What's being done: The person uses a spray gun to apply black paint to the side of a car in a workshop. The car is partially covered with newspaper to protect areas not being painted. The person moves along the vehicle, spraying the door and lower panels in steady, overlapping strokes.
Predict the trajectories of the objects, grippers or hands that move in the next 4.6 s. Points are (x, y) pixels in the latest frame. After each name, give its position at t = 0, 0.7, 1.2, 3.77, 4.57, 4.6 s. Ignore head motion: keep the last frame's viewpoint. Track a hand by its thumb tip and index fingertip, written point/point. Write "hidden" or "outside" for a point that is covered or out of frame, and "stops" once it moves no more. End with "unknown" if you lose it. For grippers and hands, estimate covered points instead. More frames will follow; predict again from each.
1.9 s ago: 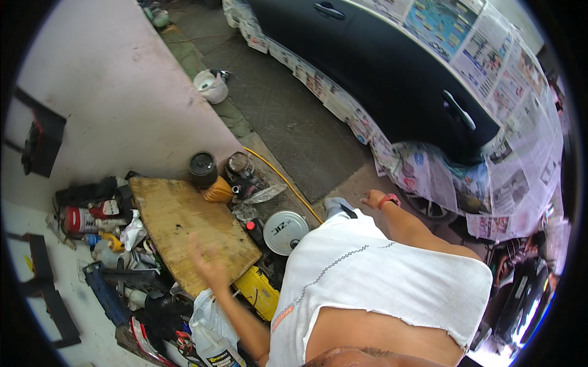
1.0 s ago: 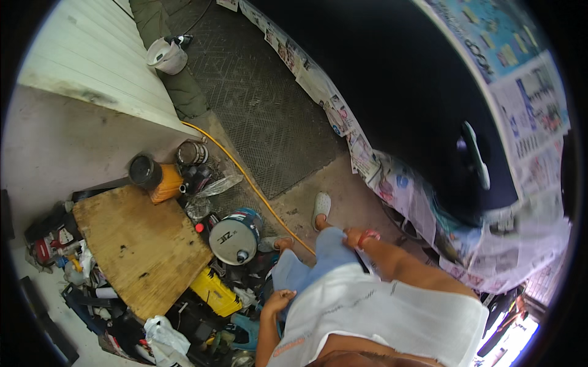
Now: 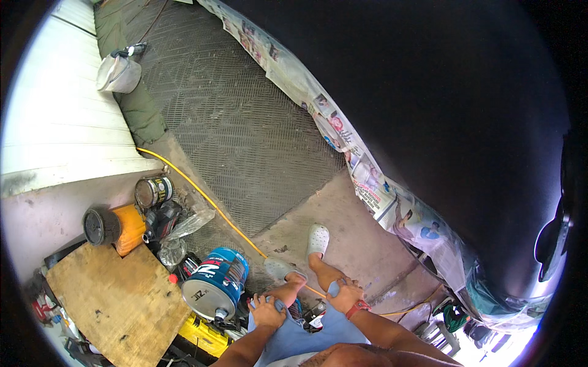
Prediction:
left hand: (285, 308)/(273, 296) (286, 322)/(278, 308) (283, 330)/(275, 316) unknown
right hand: (330, 295)/(342, 280) (318, 310)/(331, 296) (311, 315)/(325, 303) (309, 334)/(320, 325) (312, 328)/(320, 319) (306, 330)/(315, 320)

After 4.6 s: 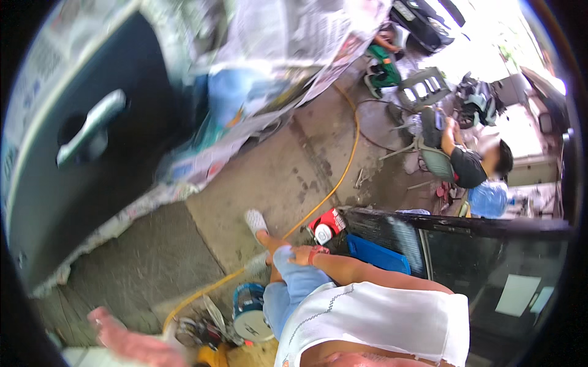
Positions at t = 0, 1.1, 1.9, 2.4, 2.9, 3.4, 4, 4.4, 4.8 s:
silver spray gun with paint cup: (95, 312) (95, 312) (95, 312) (95, 312) (95, 312) (99, 306) (79, 304) (54, 302) (67, 312)
red air hose: (76, 285) (76, 285) (76, 285) (76, 285) (76, 285) (92, 321) (72, 318) (60, 320) (51, 310)
left hand: (157, 327)/(116, 297) (230, 317)/(236, 313) (143, 344)/(148, 343) (119, 344)/(125, 342) (92, 329)/(94, 329) (99, 311)/(97, 306) (79, 307)/(77, 302) (53, 306)/(52, 300) (59, 318)/(56, 306)
right hand: (288, 262)/(290, 248) (207, 209)/(209, 191) (135, 253)/(140, 238) (48, 286)/(47, 279) (85, 310)/(81, 296) (78, 305)/(76, 296) (87, 310)/(85, 301) (67, 323)/(65, 312) (61, 307)/(61, 300)

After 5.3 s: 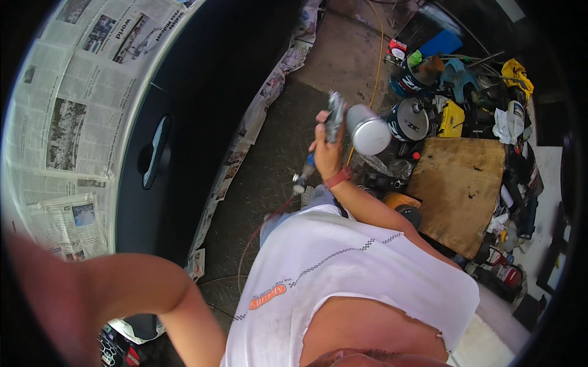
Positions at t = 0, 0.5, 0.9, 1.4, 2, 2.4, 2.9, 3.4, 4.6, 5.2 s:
silver spray gun with paint cup: (349, 126) (434, 37) (439, 14) outside outside outside outside outside outside (332, 15)
red air hose: (250, 240) (295, 42) outside outside (345, 12) (356, 27) (353, 39) (352, 38) (348, 39) (333, 56)
right hand: (320, 126)/(344, 108) (439, 40)/(424, 26) (443, 13)/(430, 10) outside outside outside outside outside outside (336, 22)/(330, 14)

